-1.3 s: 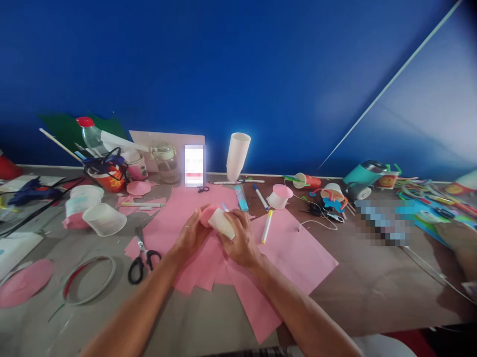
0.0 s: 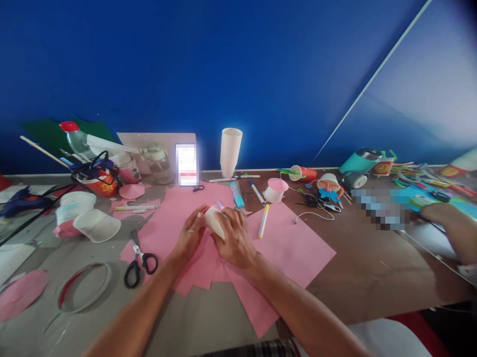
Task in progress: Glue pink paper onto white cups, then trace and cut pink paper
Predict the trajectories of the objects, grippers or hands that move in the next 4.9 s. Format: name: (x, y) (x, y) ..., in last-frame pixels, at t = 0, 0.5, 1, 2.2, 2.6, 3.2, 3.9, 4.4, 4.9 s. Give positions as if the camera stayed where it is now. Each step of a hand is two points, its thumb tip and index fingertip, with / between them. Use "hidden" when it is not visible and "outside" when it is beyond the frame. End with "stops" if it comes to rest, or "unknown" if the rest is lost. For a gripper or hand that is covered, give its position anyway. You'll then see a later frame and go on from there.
right hand: (216, 231)/(212, 215) (216, 231)/(212, 215) (216, 230)/(213, 216) (213, 236)/(205, 219) (213, 237)/(205, 220) (213, 237)/(205, 221) (214, 232)/(214, 213) (216, 224)/(219, 215) unknown

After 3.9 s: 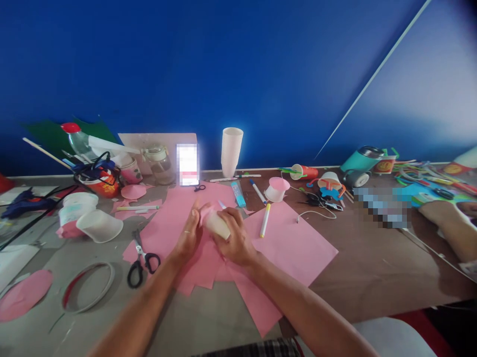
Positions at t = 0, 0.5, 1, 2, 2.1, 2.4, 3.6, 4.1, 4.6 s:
left hand: (195, 208)/(202, 197) (212, 218)/(206, 199) (214, 218)/(210, 204) (224, 225)/(222, 219) (223, 230)/(218, 216) (225, 232)/(221, 219) (226, 235)/(223, 223) (226, 238)/(222, 222) (223, 233)/(224, 223)

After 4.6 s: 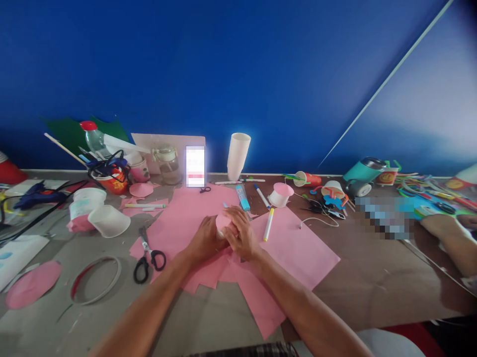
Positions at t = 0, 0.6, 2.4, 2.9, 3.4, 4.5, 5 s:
white paper cup with pink paper top: (224, 224) (218, 217) hidden (148, 188) hidden (147, 191) (147, 191)
left hand: (228, 234)/(229, 225) (226, 227)/(221, 218) unknown
right hand: (224, 228)/(220, 213) (248, 215)/(247, 199) (217, 240)/(212, 242) stops

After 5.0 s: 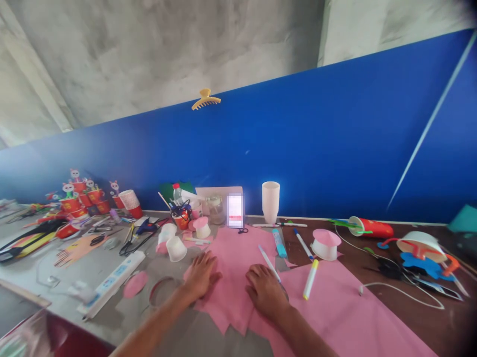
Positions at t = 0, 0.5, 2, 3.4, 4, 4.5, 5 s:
white marker with lavender cap: (268, 263) (268, 263) (268, 263) (268, 263) (268, 263) (288, 239) (272, 250)
left hand: (217, 272)/(217, 261) (215, 274)/(216, 262) (180, 288)/(187, 275) (219, 255)/(219, 252) (229, 258)/(232, 257) stops
right hand: (248, 284)/(246, 284) (248, 285)/(247, 282) (251, 286)/(248, 282) (252, 286)/(249, 283) (276, 269)/(273, 260) (300, 249)/(299, 244) (304, 284)/(311, 271)

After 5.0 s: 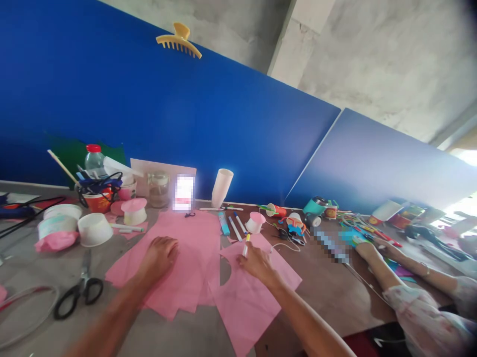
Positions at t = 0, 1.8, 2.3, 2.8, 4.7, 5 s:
white marker with yellow cap: (246, 246) hidden (226, 221) stops
pink paper sheet with curved cutout: (253, 293) (213, 223) (190, 258) (194, 258) (194, 265) (195, 266)
right hand: (242, 256)/(247, 244) (267, 229)/(251, 226) (228, 263)/(217, 269) (251, 259)/(236, 244) (233, 241)/(229, 237) (239, 248)/(234, 246)

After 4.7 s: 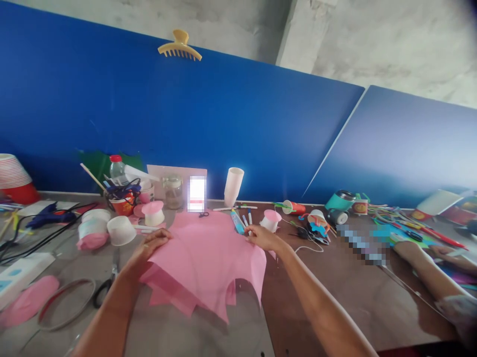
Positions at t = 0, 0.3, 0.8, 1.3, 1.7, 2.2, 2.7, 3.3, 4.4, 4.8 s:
white marker with lavender cap: (245, 222) (245, 222) (245, 222) (245, 222) (245, 222) (245, 222) (245, 222) (245, 224) (229, 256) (231, 255)
pink paper sheet with curved cutout: (209, 264) (209, 265) (199, 258) (186, 251) (183, 255) (185, 248) stops
right hand: (247, 240)/(243, 236) (253, 247)/(248, 245) (241, 254)/(238, 242) (240, 252)/(236, 241) (233, 253)/(227, 245) (221, 266)/(220, 250) (244, 248)/(239, 243) (251, 234)/(249, 231) (222, 257)/(217, 255) (224, 257)/(219, 260)

